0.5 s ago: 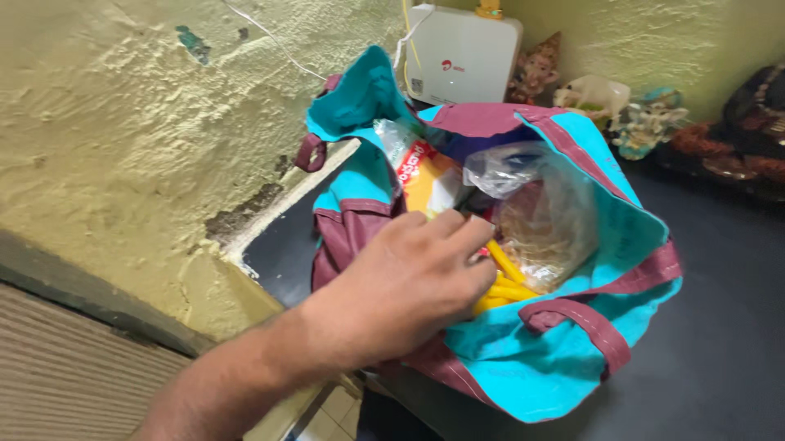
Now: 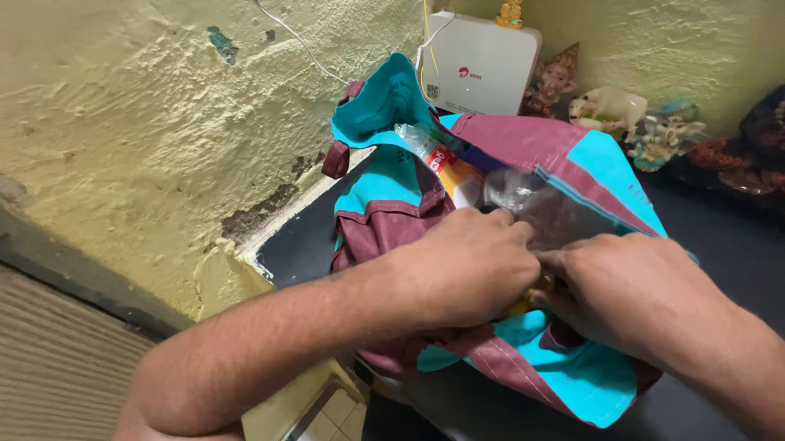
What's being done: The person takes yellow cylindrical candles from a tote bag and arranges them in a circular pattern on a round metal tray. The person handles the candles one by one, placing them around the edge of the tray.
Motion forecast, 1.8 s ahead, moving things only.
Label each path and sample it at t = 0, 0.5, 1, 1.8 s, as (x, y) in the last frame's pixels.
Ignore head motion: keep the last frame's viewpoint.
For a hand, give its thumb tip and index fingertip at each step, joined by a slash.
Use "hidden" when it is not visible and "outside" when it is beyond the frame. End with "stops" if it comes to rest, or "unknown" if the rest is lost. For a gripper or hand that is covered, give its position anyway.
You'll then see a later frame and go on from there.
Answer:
left hand: (516, 299)/(505, 278) (512, 293)/(504, 284) (509, 291)/(500, 285) outside
right hand: (545, 308)/(558, 288) (544, 302)/(552, 286) (580, 295)/(575, 281) outside

